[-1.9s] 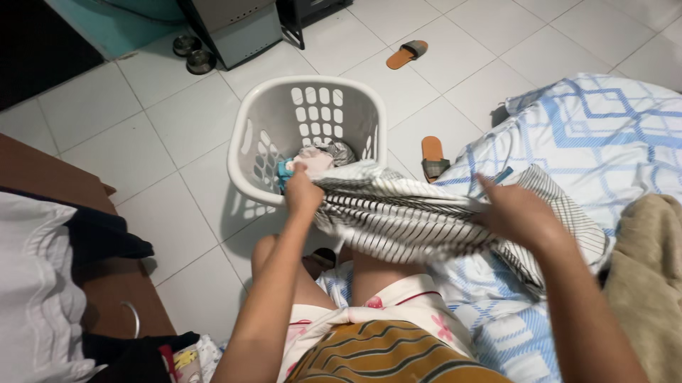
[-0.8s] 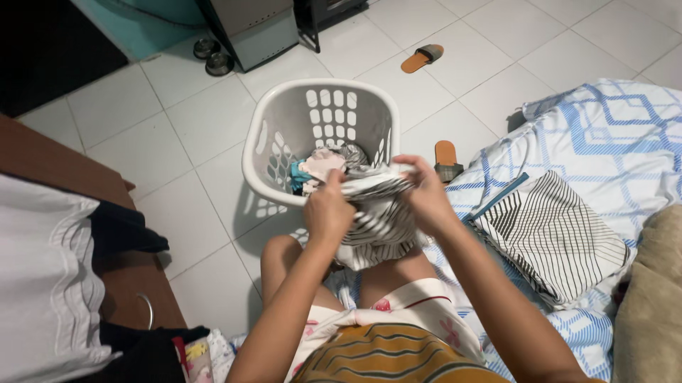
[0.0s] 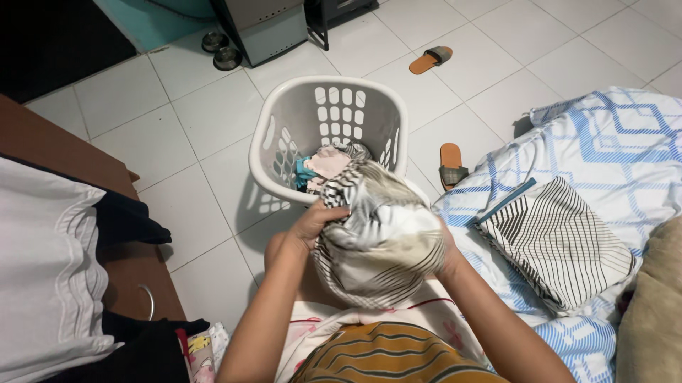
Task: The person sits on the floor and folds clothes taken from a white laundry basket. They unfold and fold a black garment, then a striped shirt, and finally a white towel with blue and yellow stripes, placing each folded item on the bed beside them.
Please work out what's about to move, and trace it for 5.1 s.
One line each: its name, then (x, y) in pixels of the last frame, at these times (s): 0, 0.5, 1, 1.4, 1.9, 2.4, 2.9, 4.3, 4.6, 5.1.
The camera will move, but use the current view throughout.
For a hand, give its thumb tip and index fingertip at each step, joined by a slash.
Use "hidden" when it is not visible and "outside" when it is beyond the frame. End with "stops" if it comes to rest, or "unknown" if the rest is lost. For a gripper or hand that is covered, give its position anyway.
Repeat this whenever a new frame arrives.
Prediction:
white pillowcase with black stripes: (378, 234) (370, 200) (359, 173) (334, 99) (363, 205) (406, 169) (379, 166) (390, 219) (362, 138) (339, 150)
left hand: (345, 210)/(354, 195) (362, 178)/(375, 172) (299, 237)/(296, 220) (289, 142)/(284, 134) (340, 198)/(320, 211) (338, 189)/(344, 193) (345, 149)/(350, 121) (315, 214)/(322, 200) (270, 99)/(268, 86) (252, 200)/(254, 199)
right hand: (393, 226)/(392, 205) (406, 256)/(391, 250) (439, 165)/(436, 159) (453, 148)/(453, 142) (413, 204)/(433, 196) (440, 138)/(449, 125) (388, 151)/(401, 119) (435, 293)/(410, 258) (471, 159)/(471, 162) (461, 161)/(461, 165)

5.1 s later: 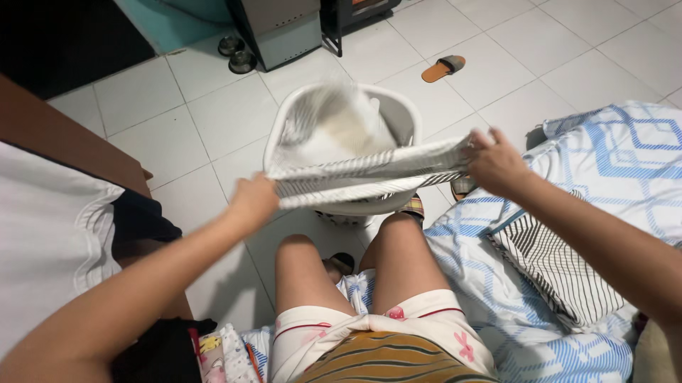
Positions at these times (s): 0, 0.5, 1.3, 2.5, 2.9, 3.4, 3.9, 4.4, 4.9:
white pillowcase with black stripes: (352, 157) (376, 181) (351, 97) (380, 183) (365, 180) (358, 214) (355, 191) (356, 142) (357, 226)
left hand: (262, 205)/(264, 203) (278, 212)/(276, 211) (209, 62)/(187, 38) (220, 193)/(199, 176) (251, 179)/(255, 175) (242, 208)/(264, 211) (264, 192)/(269, 188) (200, 150)/(203, 158) (267, 247)/(260, 254)
right hand: (476, 173)/(475, 177) (484, 159)/(475, 153) (519, 70)/(521, 61) (560, 184)/(550, 180) (502, 162)/(477, 167) (465, 190)/(454, 189) (457, 170)/(473, 133) (503, 122)/(509, 95) (458, 253)/(451, 229)

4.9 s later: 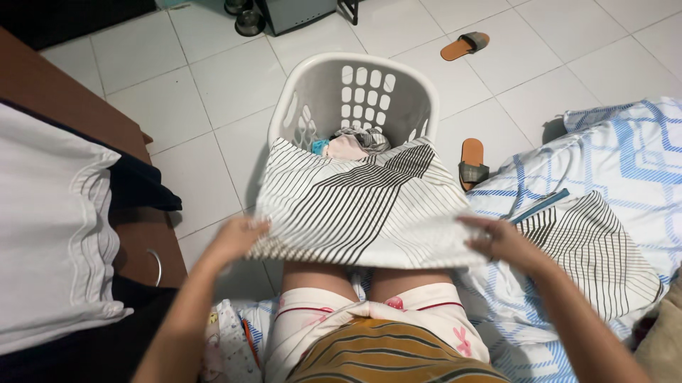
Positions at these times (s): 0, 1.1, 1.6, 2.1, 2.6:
white pillowcase with black stripes: (362, 207) (364, 206) (364, 192) (361, 218) (357, 217)
left hand: (269, 222)/(261, 228) (270, 205)/(261, 213) (242, 226)/(238, 222) (239, 170)/(254, 188) (321, 219)/(298, 198)
right hand: (464, 242)/(460, 217) (468, 197)/(469, 206) (495, 224)/(493, 230) (480, 193)/(460, 207) (419, 221)/(437, 219)

